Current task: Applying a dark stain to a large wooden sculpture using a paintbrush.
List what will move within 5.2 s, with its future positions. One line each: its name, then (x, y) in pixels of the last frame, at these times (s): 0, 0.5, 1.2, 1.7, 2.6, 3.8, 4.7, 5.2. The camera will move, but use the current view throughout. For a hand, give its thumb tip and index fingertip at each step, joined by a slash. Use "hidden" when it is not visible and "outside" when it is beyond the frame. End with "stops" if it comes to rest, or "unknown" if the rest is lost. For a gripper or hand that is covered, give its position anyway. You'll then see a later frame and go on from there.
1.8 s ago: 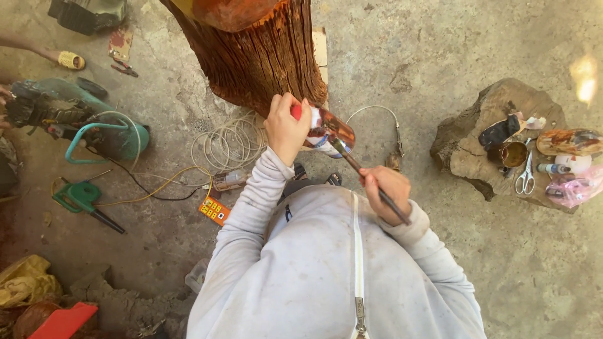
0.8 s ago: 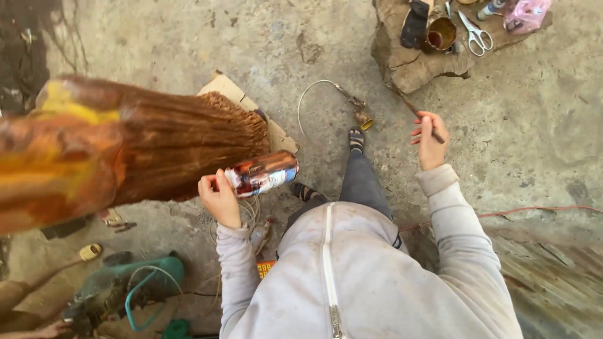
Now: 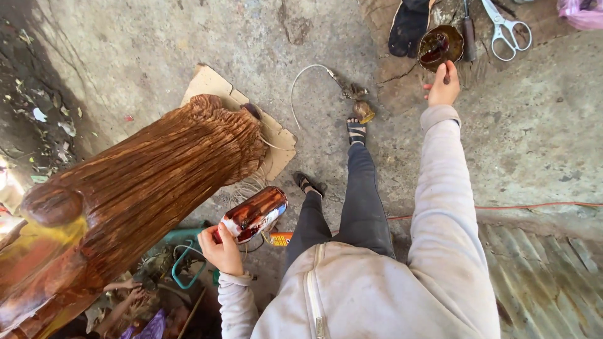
stained plastic bottle with red cap: (253, 215) (253, 201) (185, 260) outside outside outside (143, 337) (134, 327)
long-handled paintbrush: (445, 64) (499, 142) (419, 189) outside outside outside outside outside
left hand: (221, 225)/(221, 231) (214, 211)/(215, 215) (150, 270)/(156, 275) outside/(136, 336) outside outside outside/(138, 335) (128, 331)/(126, 326)
right hand: (443, 63)/(447, 59) (495, 155)/(496, 152) (429, 195)/(426, 182) outside outside outside outside outside

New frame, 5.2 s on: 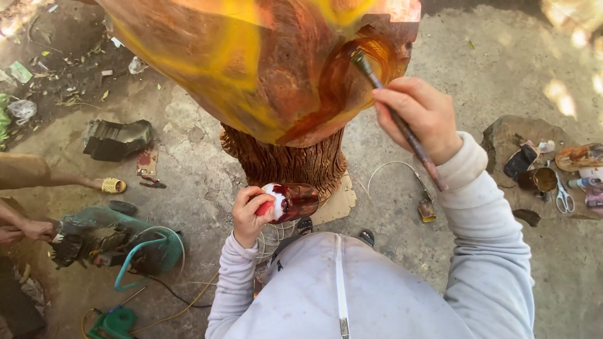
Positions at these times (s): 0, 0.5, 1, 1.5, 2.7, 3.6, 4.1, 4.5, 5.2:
stained plastic bottle with red cap: (287, 202) (284, 200) (277, 201) (270, 201) (276, 200) stops
long-handled paintbrush: (398, 119) (405, 141) (362, 162) (338, 170) (369, 154) (375, 159) (350, 162) (362, 162) (342, 166)
left hand: (273, 204)/(273, 198) (269, 200)/(268, 194) (260, 199)/(260, 193) (254, 199)/(253, 193) (257, 196)/(257, 190) stops
right hand: (379, 100)/(375, 97) (398, 128)/(398, 122) (365, 152)/(363, 149) (341, 157)/(338, 156) (369, 140)/(369, 136) (373, 143)/(372, 138) (350, 149)/(347, 147) (362, 151)/(360, 147) (342, 154)/(340, 150)

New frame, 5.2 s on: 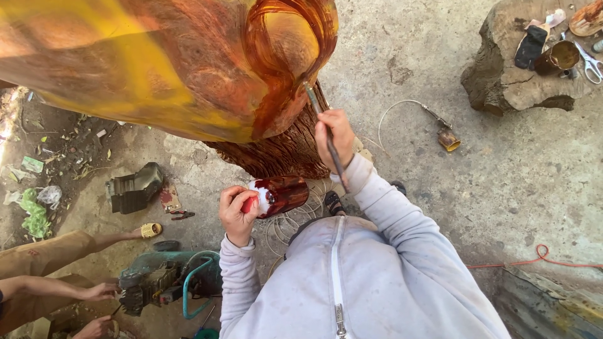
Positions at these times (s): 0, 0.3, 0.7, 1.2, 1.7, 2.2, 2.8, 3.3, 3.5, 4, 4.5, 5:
stained plastic bottle with red cap: (276, 196) (276, 196) (277, 196) (278, 194) (279, 193) (276, 190) (278, 187) (278, 182) (284, 180) (339, 151) (414, 105) (423, 99)
long-handled paintbrush: (326, 136) (323, 157) (359, 111) (350, 123) (388, 88) (361, 112) (355, 83) (359, 88) (340, 82) (519, 110) (583, 78) (564, 74)
left hand: (256, 199)/(254, 192) (256, 198)/(254, 192) (259, 198)/(256, 193) (261, 196)/(258, 191) (260, 195)/(259, 189) (258, 192)/(256, 187) (262, 186)/(261, 181) (263, 181)/(262, 177) (267, 178)/(266, 174) (324, 147)/(324, 143) (407, 104)/(396, 98) (423, 102)/(407, 95)
right hand: (322, 123)/(318, 120) (311, 141)/(306, 142) (340, 93)/(333, 104) (331, 108)/(328, 118) (369, 68)/(362, 68) (351, 98)/(349, 98) (332, 65)/(333, 60) (334, 66)/(331, 61) (325, 71)/(322, 65) (516, 102)/(514, 101) (592, 74)/(584, 75) (568, 70)/(562, 73)

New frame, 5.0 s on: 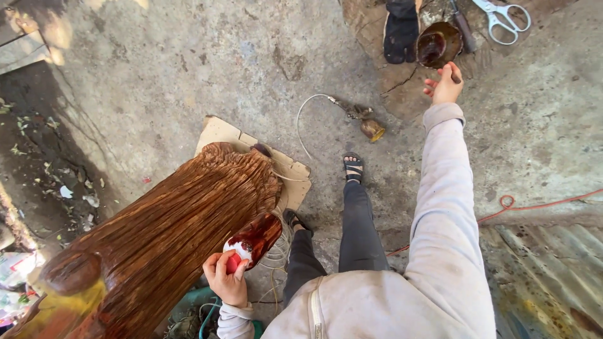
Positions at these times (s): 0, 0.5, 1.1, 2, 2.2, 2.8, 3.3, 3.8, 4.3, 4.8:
stained plastic bottle with red cap: (253, 242) (260, 236) (196, 337) outside outside outside outside outside stops
long-handled paintbrush: (449, 68) (415, 121) (359, 209) outside outside outside outside outside outside outside
left hand: (247, 260)/(232, 251) (259, 260)/(243, 249) outside outside outside outside outside outside stops
right hand: (450, 65)/(449, 61) (533, 218)/(540, 221) (338, 195)/(336, 186) outside outside outside outside outside outside outside

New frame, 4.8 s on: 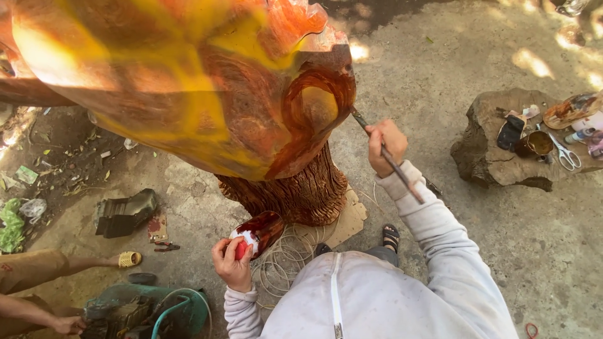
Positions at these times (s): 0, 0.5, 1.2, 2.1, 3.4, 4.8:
stained plastic bottle with red cap: (258, 235) (256, 236) (262, 233) (261, 235) (259, 237) (354, 204)
long-handled paintbrush: (386, 154) (368, 141) (363, 183) (377, 136) (368, 141) (498, 182)
left hand: (251, 245)/(240, 239) (251, 244)/(240, 238) (257, 243)/(247, 237) (257, 244)/(247, 238) (254, 246)/(244, 240) (347, 205)/(336, 197)
right hand: (374, 126)/(368, 134) (350, 119)/(344, 117) (347, 160)/(341, 163) (359, 116)/(355, 111) (340, 115)/(343, 116) (474, 172)/(468, 183)

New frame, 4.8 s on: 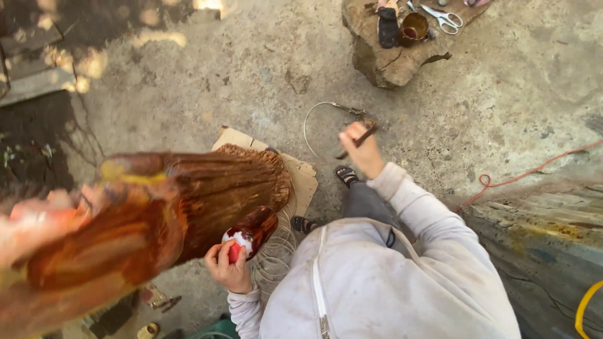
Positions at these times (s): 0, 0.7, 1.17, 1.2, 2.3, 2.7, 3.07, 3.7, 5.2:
stained plastic bottle with red cap: (251, 235) (363, 105) (398, 81) (398, 81) (416, 77) stops
long-handled paintbrush: (360, 140) outside (431, 20) (430, 21) (423, 17) stops
white-handled scissors: (444, 19) (444, 19) (444, 19) (444, 19) outside outside outside outside (448, 31)
left hand: (243, 246)/(232, 240) (363, 113)/(350, 112) (399, 84)/(387, 86) (399, 84)/(388, 86) (419, 81)/(407, 83) stops
right hand: (342, 133)/(344, 144) outside/(454, 3) (433, 39)/(437, 46) (430, 39)/(434, 45) outside outside (459, 3)/outside (461, 3)/outside (448, 40)/(453, 34)

